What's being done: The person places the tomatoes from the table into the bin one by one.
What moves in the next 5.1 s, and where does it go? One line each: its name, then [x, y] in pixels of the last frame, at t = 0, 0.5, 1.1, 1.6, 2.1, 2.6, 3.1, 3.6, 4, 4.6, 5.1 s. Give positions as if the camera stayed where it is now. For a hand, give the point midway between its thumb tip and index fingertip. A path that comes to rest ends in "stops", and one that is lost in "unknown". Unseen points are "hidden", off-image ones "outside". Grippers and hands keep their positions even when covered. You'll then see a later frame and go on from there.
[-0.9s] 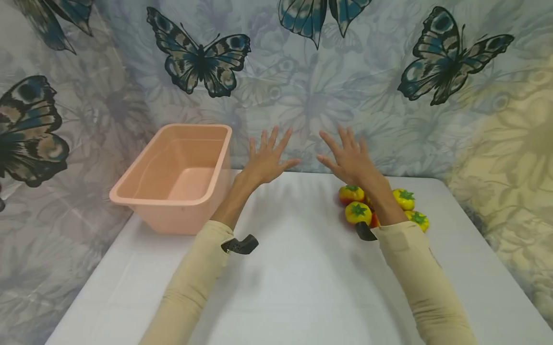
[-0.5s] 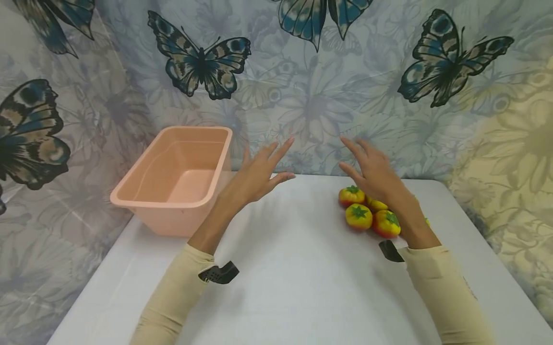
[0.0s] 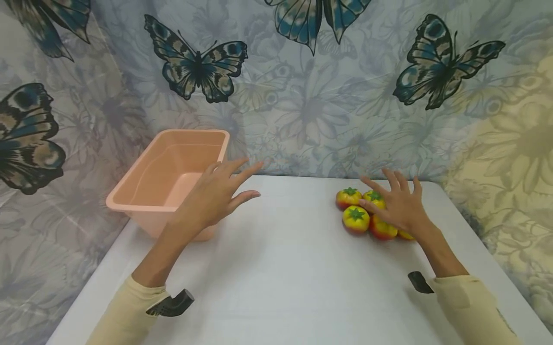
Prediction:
peach plastic bin: [173, 183] [173, 183] [173, 183] [182, 189] [214, 192] [254, 191] [279, 190] [284, 190] stops
left hand: [267, 180] [214, 185] [189, 208] [205, 219] [239, 225] [275, 228] [302, 226] [308, 223] [309, 223] [282, 195] [257, 192]
right hand: [370, 190] [364, 201] [363, 201] unknown

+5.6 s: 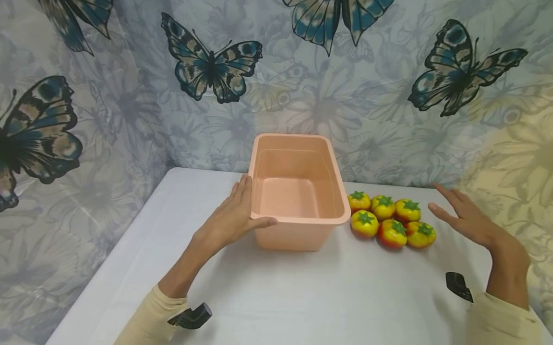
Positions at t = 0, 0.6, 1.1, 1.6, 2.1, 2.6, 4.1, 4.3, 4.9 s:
yellow-red tomato: [421, 235] [421, 235] [429, 237] [431, 212] [403, 191] [365, 179] [270, 214] stops
right hand: [443, 194] [433, 230] [440, 238] [440, 213] [406, 189] [368, 174] [326, 188] [330, 188] [346, 182]

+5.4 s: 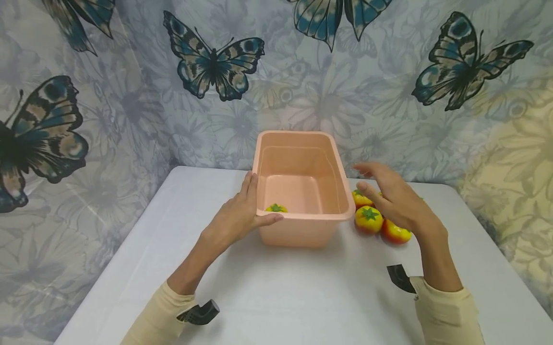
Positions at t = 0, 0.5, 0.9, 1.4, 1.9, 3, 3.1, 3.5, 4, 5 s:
yellow-red tomato: [397, 231] [397, 231] [397, 231] [397, 231] [397, 231] [396, 230] [396, 230] [407, 223] [407, 204] [396, 191]
right hand: [364, 177] [385, 178] [400, 184] [409, 194] [413, 203] [409, 228] [408, 227] [417, 222] [413, 199] [399, 185]

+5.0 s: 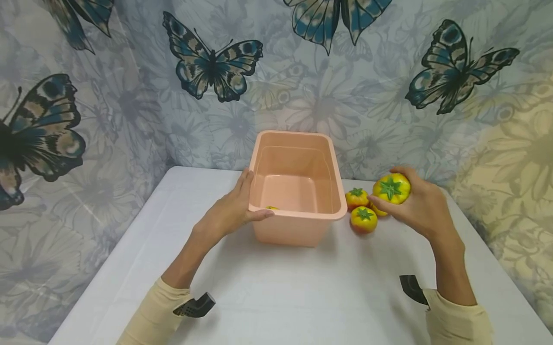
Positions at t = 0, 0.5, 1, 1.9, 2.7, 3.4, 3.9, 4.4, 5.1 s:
yellow-red tomato: [391, 190] [372, 183] [346, 182] [319, 194] [286, 198] stops
right hand: [393, 185] [375, 180] [353, 170] [328, 182] [350, 174] [374, 189] [377, 202] [376, 214] [375, 216]

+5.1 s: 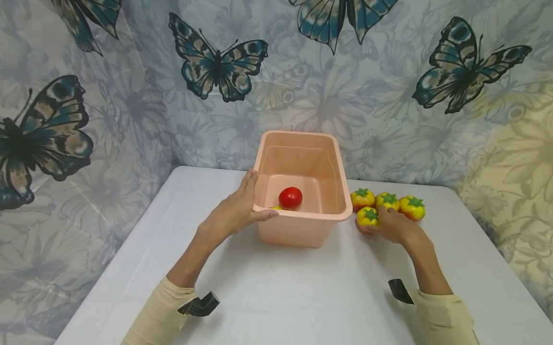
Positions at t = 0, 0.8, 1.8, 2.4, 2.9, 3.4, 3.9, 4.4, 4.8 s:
yellow-red tomato: [368, 219] [369, 219] [375, 193] [372, 186] [366, 176] [351, 172] [344, 170] [344, 171] [331, 170]
right hand: [381, 217] [377, 218] [384, 188] [370, 182] [367, 171] [355, 168] [345, 169] [345, 170] [334, 170]

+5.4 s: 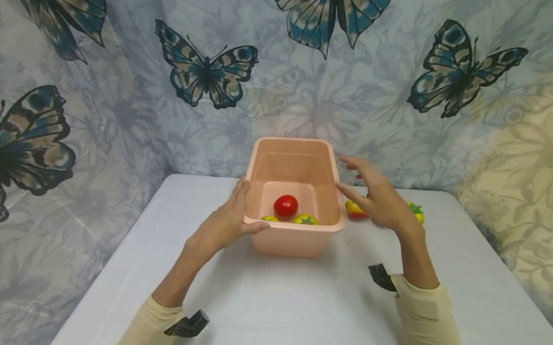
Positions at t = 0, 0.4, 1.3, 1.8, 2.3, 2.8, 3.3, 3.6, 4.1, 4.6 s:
right hand: [346, 173] [366, 171] [409, 167] [422, 170] [424, 173] [423, 183] [420, 206] [418, 212] [420, 218] [428, 206]

